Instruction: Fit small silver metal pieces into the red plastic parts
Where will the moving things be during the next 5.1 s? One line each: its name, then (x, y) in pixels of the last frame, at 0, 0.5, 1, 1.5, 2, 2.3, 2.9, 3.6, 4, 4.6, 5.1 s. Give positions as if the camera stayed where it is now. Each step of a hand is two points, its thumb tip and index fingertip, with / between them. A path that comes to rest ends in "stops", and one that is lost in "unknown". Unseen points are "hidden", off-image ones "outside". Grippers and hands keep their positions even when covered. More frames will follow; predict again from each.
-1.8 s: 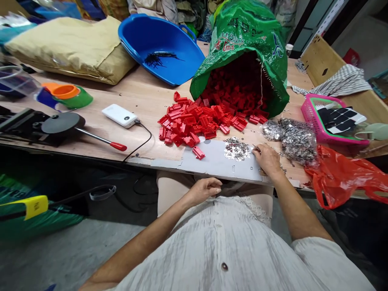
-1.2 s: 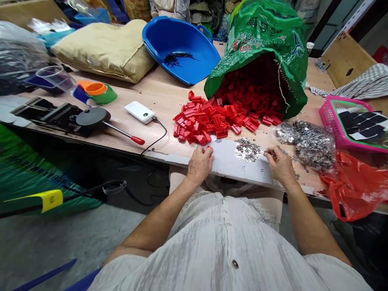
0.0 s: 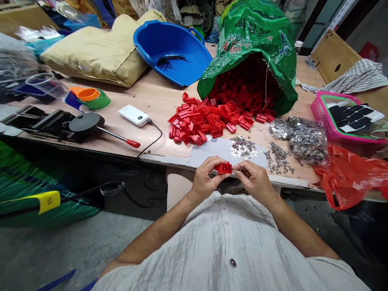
red plastic part: (224, 168) (224, 173) (225, 176) (227, 183) (217, 171) (216, 169) (217, 170) (218, 170) (219, 170) (220, 165) (221, 165)
small yellow-handled metal tool: (244, 171) (244, 170) (243, 168) (241, 175) (243, 160) hidden hidden hidden hidden hidden hidden
left hand: (230, 175)/(228, 163) (231, 177)/(229, 168) (234, 180)/(231, 173) (234, 188)/(233, 179) (222, 177)/(215, 168) (221, 175)/(217, 165) (222, 176)/(219, 166) (224, 176)/(221, 167) (225, 177)/(222, 167) (222, 170)/(219, 154) (222, 167)/(222, 153)
right hand: (235, 171)/(233, 172) (233, 170)/(229, 173) (231, 173)/(236, 172) (233, 179)/(238, 178) (235, 163)/(236, 164) (241, 153)/(239, 153) (239, 151)/(238, 153) (241, 151)/(238, 152) (236, 153)/(238, 153) (234, 160)/(229, 159) (234, 170)/(225, 175)

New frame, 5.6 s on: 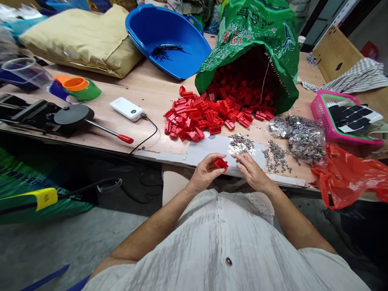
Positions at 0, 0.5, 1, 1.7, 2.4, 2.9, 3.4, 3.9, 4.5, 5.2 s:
red plastic part: (221, 164) (220, 162) (220, 162) (217, 162) (222, 167) (223, 169) (227, 177) (229, 183) (228, 184) hidden
left hand: (225, 172)/(225, 158) (225, 169)/(229, 158) (224, 168)/(226, 161) (224, 163)/(222, 159) (220, 160)/(219, 167) (221, 161)/(221, 168) (225, 172)/(222, 177) (229, 177)/(226, 182) (227, 177)/(225, 180) (226, 174)/(224, 175)
right hand: (237, 166)/(230, 157) (232, 168)/(228, 168) (230, 168)/(227, 169) (235, 169)/(228, 158) (230, 170)/(224, 163) (229, 172)/(223, 163) (245, 170)/(239, 161) (232, 185)/(234, 182) (237, 182)/(237, 182) (279, 171)/(278, 171)

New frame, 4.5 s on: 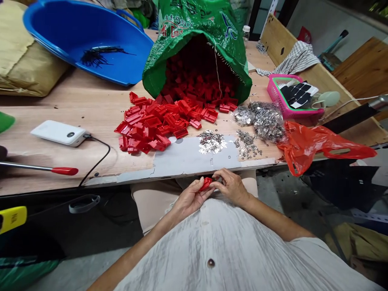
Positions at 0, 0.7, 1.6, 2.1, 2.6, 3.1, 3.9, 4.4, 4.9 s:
red plastic part: hidden hidden (181, 164) (192, 170) (194, 171) (191, 174) (198, 171) (199, 174) (201, 181)
small yellow-handled metal tool: hidden hidden (220, 164) (210, 163) hidden hidden (213, 160) (216, 165) (215, 177)
left hand: (203, 178)/(202, 181) (199, 176)/(199, 178) (178, 160)/(176, 155) (190, 166)/(196, 160) (191, 166)/(193, 165) (191, 168)/(191, 166) (191, 164)/(199, 160) (203, 178)/(203, 169) (201, 187)/(200, 176)
right hand: (213, 181)/(214, 179) (251, 157)/(252, 157) (211, 165)/(211, 165) (202, 164)/(201, 165) (204, 166)/(197, 168) (200, 169)/(194, 171) (205, 166)/(211, 165) (205, 171)/(210, 168) (207, 188)/(208, 178)

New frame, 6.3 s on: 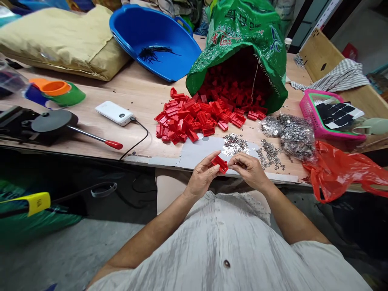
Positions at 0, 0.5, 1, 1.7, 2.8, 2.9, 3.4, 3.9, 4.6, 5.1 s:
left hand: (220, 166)/(220, 152) (222, 168)/(222, 155) (224, 177)/(221, 163) (223, 173)/(220, 157) (223, 173)/(223, 158) (223, 174)/(223, 158) (224, 177)/(222, 161) (225, 174)/(223, 157) stops
right hand: (230, 165)/(229, 168) (228, 173)/(226, 162) (229, 169)/(230, 169) (229, 175)/(222, 174) (230, 176)/(223, 176) (229, 177)/(226, 174) (228, 172)/(230, 170) (229, 174)/(223, 175) (228, 174)/(224, 175) (231, 174)/(224, 172)

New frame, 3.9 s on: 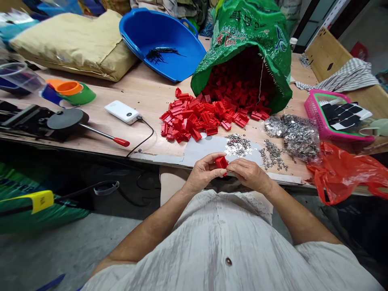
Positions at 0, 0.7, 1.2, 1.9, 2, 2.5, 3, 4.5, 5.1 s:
red plastic part: (222, 164) (221, 165) (222, 164) (224, 165) (224, 165) (216, 162) (217, 162) (220, 168) (219, 182)
left hand: (227, 172)/(226, 156) (224, 171)/(225, 155) (224, 172)/(225, 154) (228, 176)/(227, 159) (228, 175)/(225, 159) (221, 168)/(222, 158) (221, 168)/(224, 159) (218, 162)/(214, 171) (220, 179)/(217, 179)
right hand: (231, 173)/(225, 174) (231, 172)/(226, 173) (233, 172)/(227, 171) (232, 170)/(235, 168) (231, 169)/(236, 168) (232, 167)/(227, 164) (229, 167)/(225, 167) (227, 170)/(221, 163) (252, 164)/(248, 160)

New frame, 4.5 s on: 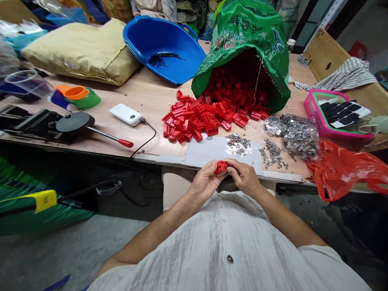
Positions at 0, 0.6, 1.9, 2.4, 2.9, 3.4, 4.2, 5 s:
red plastic part: (221, 167) (220, 181) hidden hidden hidden hidden hidden hidden
red plastic part: hidden hidden hidden (224, 155) (229, 164) (223, 165) (223, 168) (225, 180)
small yellow-handled metal tool: hidden hidden hidden (245, 155) (245, 159) (247, 169) (249, 163) (239, 173)
left hand: (219, 160)/(215, 169) (221, 178)/(218, 178) (208, 132)/(207, 133) (222, 156)/(217, 157) (230, 168)/(232, 155) (233, 172)/(225, 162) (233, 174)/(225, 164) (234, 187)/(232, 176)
right hand: (227, 168)/(221, 162) (252, 163)/(249, 159) (260, 152)/(259, 153) (235, 157)/(234, 157) (235, 162)/(234, 161) (238, 168)/(235, 168) (237, 165)/(235, 165) (232, 179)/(236, 176)

